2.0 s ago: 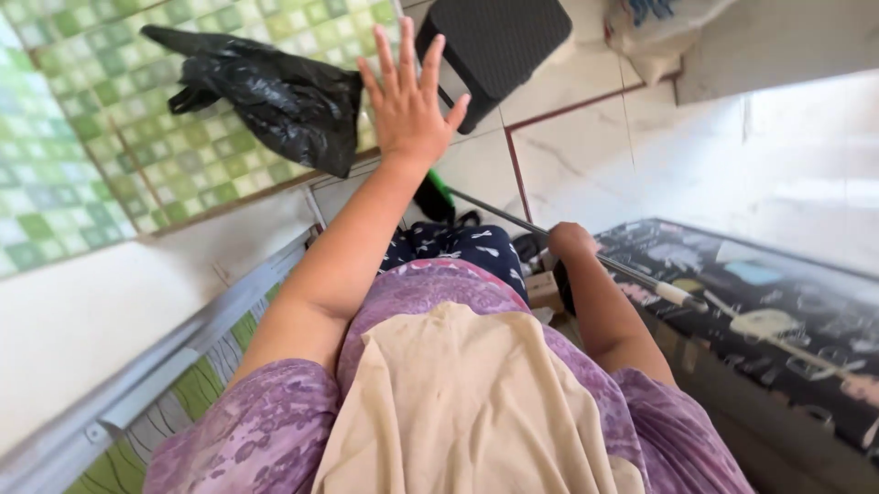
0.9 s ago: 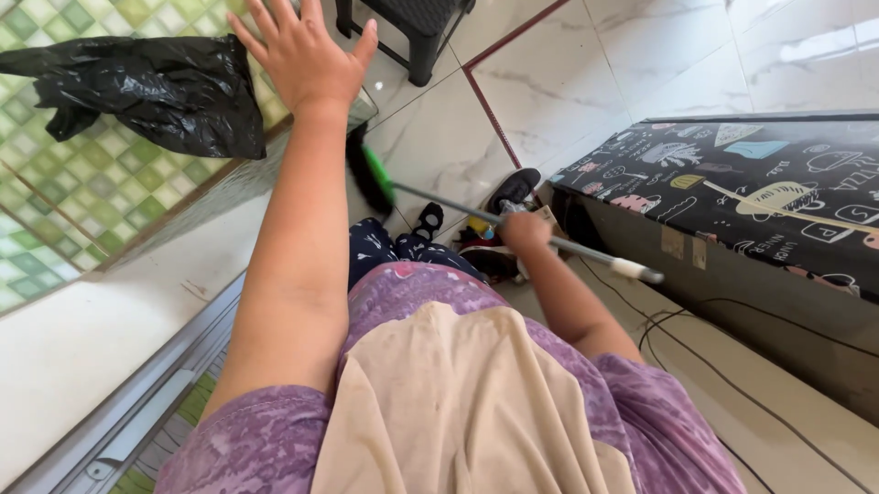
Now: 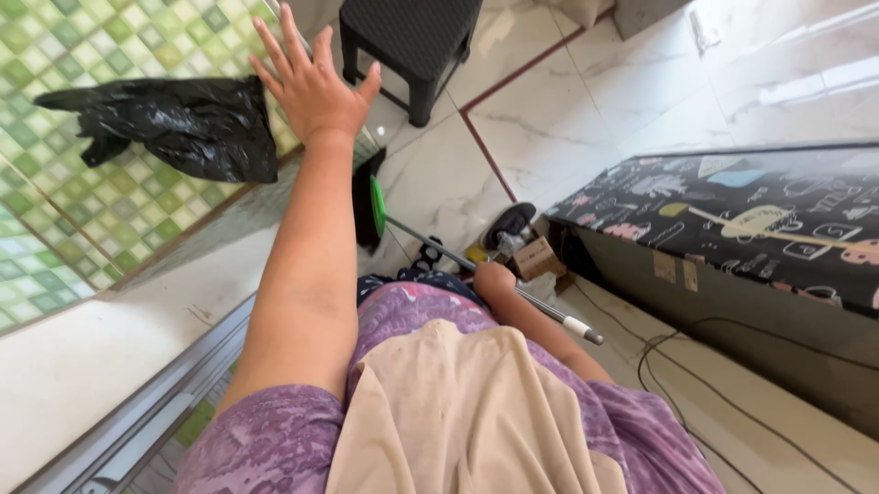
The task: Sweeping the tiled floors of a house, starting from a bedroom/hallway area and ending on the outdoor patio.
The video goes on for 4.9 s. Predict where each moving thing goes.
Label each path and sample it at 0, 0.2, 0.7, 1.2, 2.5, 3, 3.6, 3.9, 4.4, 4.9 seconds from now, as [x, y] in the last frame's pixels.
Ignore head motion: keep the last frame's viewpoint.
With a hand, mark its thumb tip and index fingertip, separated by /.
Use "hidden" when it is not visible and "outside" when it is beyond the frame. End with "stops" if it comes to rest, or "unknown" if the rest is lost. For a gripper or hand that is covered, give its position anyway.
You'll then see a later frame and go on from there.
green broom with metal handle: [446, 252] [463, 238] [555, 175] [524, 223] outside outside outside outside outside outside
black plastic stool: [409, 38] [409, 38] [409, 38] [409, 38] [409, 38] [407, 14] [416, 24] [428, 27] [428, 32] [424, 21]
left hand: [372, 66]/[326, 28] [375, 67]/[329, 29] [379, 70]/[332, 33] [385, 73]/[338, 35] [390, 56]/[362, 79] [392, 51]/[390, 75] [414, 56]/[402, 70] [416, 65]/[402, 76] [419, 70]/[404, 78] [400, 64]/[389, 71]
right hand: [480, 277]/[481, 276] [506, 261]/[506, 263] [593, 247]/[593, 244] [564, 267]/[565, 265] [575, 67]/[581, 63] [571, 31]/[574, 31] outside outside outside outside

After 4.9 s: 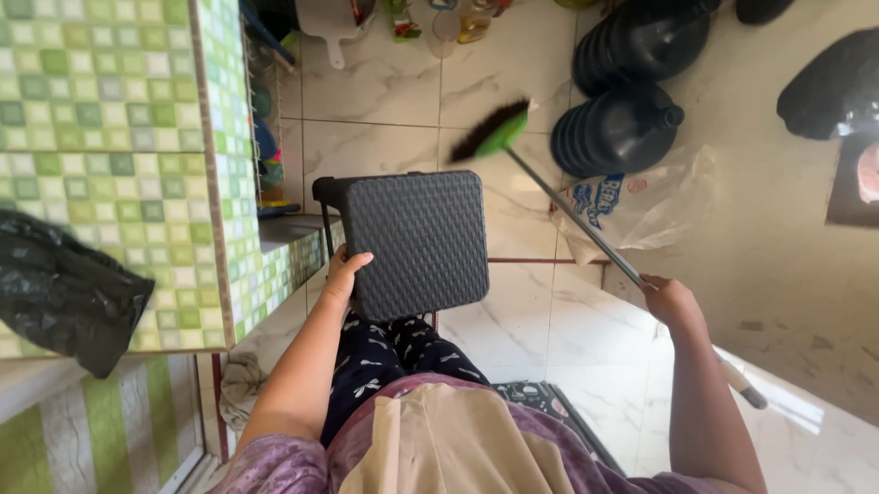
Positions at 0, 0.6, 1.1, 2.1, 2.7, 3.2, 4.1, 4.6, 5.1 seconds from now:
green broom with metal handle: [570, 215] [529, 204] [516, 290] [469, 275] [499, 336] [524, 373] [564, 452] [565, 445] [598, 416]
black plastic stool: [409, 243] [418, 166] [411, 141] [422, 116] [457, 135] [452, 157] [495, 202] [495, 202] hidden
left hand: [370, 256]/[364, 243] [368, 197]/[373, 200] [357, 168]/[372, 169] [358, 137]/[374, 132] [397, 151]/[412, 152] [412, 175]/[384, 180] [523, 331]/[530, 306] [612, 379]/[620, 357] [657, 360]/[659, 346]
right hand: [643, 283]/[642, 273] [534, 276]/[535, 268] [511, 400]/[516, 391] [485, 363]/[488, 350] [486, 462]/[494, 454] [495, 485]/[503, 478] outside outside/[551, 491] [558, 476]/[562, 465]

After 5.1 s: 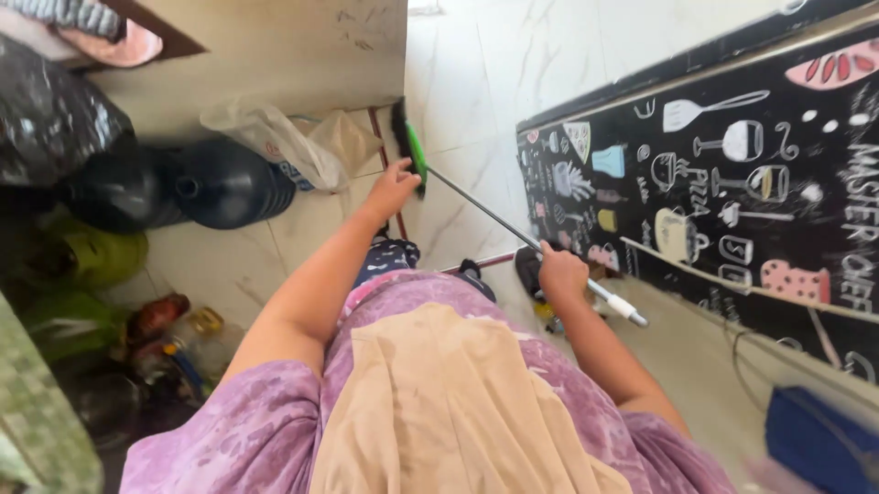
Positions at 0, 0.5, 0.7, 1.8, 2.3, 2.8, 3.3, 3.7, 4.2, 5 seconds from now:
green broom with metal handle: [492, 213] [491, 215] [483, 277] [449, 276] [466, 152] [421, 134] [419, 177] [415, 154] [422, 151] [447, 192]
left hand: [418, 181]/[409, 162] [410, 153]/[407, 138] [415, 167]/[414, 153] [418, 107]/[420, 95] [440, 52]/[449, 43] [436, 35]/[445, 33] [433, 39]/[440, 38] [447, 55]/[453, 52] [469, 77]/[473, 72] [453, 40]/[461, 35]
right hand: [549, 257]/[543, 244] [533, 273]/[533, 262] [505, 379]/[507, 382] [433, 327]/[431, 344] [440, 218]/[445, 224] [395, 198]/[394, 209] [398, 258]/[398, 263] [392, 222]/[392, 228] [390, 225]/[387, 234] [408, 227]/[404, 227]

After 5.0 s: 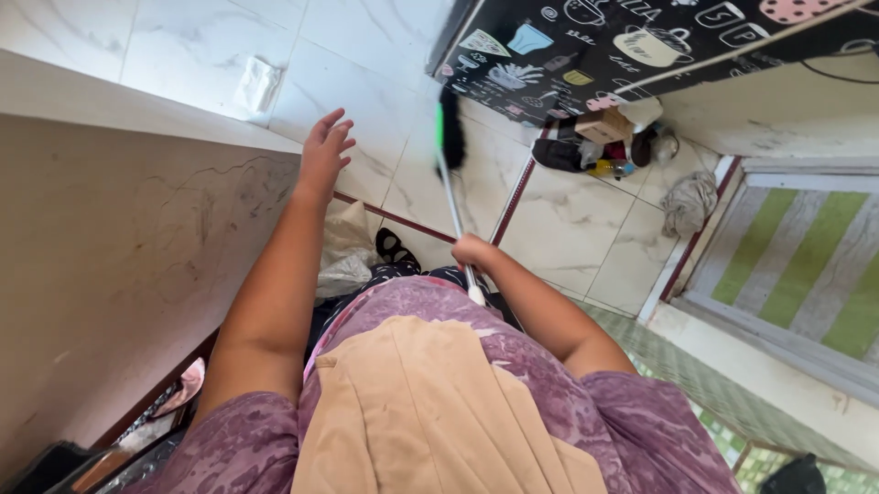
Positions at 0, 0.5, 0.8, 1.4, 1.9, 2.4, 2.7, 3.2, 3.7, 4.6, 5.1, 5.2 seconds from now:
green broom with metal handle: [452, 199] [422, 145] [374, 149] [445, 12] [327, 33] [347, 89] [295, 64] [344, 100] outside outside outside outside
left hand: [342, 127]/[340, 111] [307, 106]/[304, 75] [307, 88]/[298, 51] [270, 37]/[252, 23] [260, 30]/[245, 21] [252, 19]/outside [252, 25]/[230, 5] [223, 20]/[211, 11] [242, 6]/[235, 16] outside outside outside
right hand: [457, 253]/[453, 255] [465, 228]/[469, 227] [423, 201]/[430, 206] [519, 104]/[519, 89] [412, 79]/[409, 76] [409, 120]/[417, 123] [360, 90]/[361, 87] [419, 117]/[423, 117] outside outside outside outside

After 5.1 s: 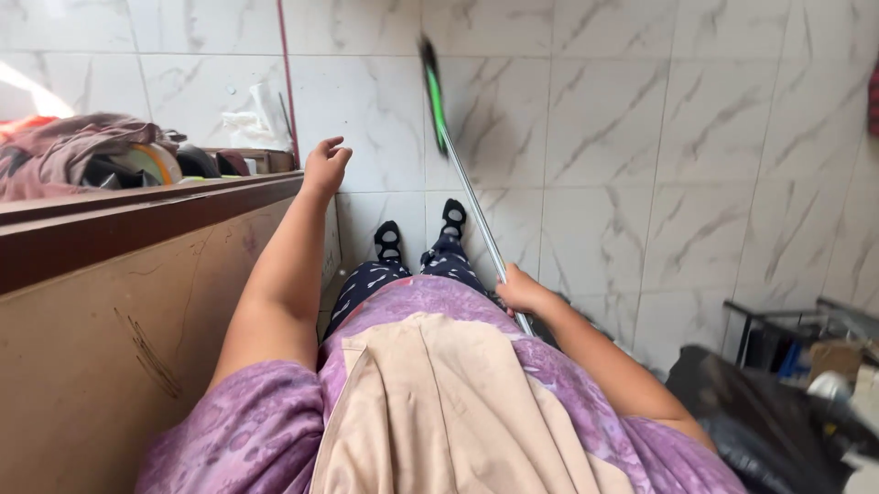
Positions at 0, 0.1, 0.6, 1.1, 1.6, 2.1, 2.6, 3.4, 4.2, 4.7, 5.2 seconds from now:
green broom with metal handle: [463, 178] [465, 205] [419, 119] [341, 150] [390, 142] [316, 127] [379, 161] [614, 139] [283, 45] [384, 126] [414, 59]
left hand: [347, 148]/[340, 136] [344, 146]/[337, 133] [335, 157]/[327, 149] [315, 174]/[308, 164] [311, 162]/[306, 153] [306, 167]/[301, 158] [329, 150]/[327, 144] [411, 124]/[402, 115] [294, 78]/[288, 77] [315, 28]/[305, 22] [363, 24]/[356, 13]
right hand: [500, 275]/[502, 270] [494, 266]/[500, 271] [481, 188]/[483, 191] [389, 191]/[408, 195] [470, 211]/[475, 209] [371, 171]/[383, 173] [427, 205]/[448, 214] [607, 208]/[613, 215] [349, 118]/[346, 115] [430, 195]/[434, 201] [456, 169]/[452, 160]

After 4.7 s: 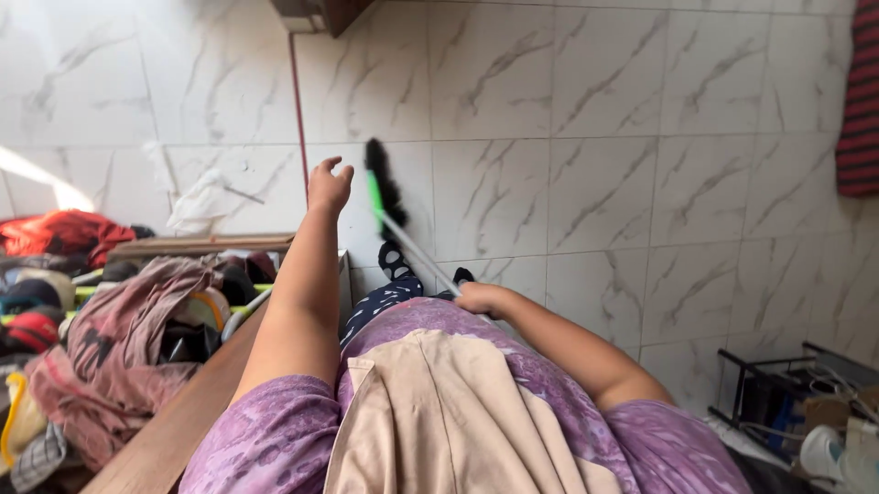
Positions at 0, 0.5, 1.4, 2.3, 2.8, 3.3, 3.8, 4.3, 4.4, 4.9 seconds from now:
green broom with metal handle: [409, 243] [443, 200] [641, 190] [631, 156] [566, 206] [643, 149] [533, 108] [400, 92] [426, 86] [664, 59]
left hand: [349, 168]/[337, 158] [393, 164]/[385, 150] [466, 143]/[455, 134] [545, 126]/[535, 113] [596, 136]/[589, 123] [531, 86]/[521, 73] [408, 51]/[395, 44] [393, 35]/[382, 30] [396, 33]/[385, 28] [477, 13]/[465, 9]
right hand: [455, 307]/[458, 311] [484, 300]/[479, 287] [609, 231]/[610, 236] [646, 272]/[634, 256] [588, 266]/[586, 273] [642, 232]/[636, 226] [541, 178]/[542, 176] [459, 137]/[453, 142] [494, 146]/[490, 148] [668, 142]/[665, 142]

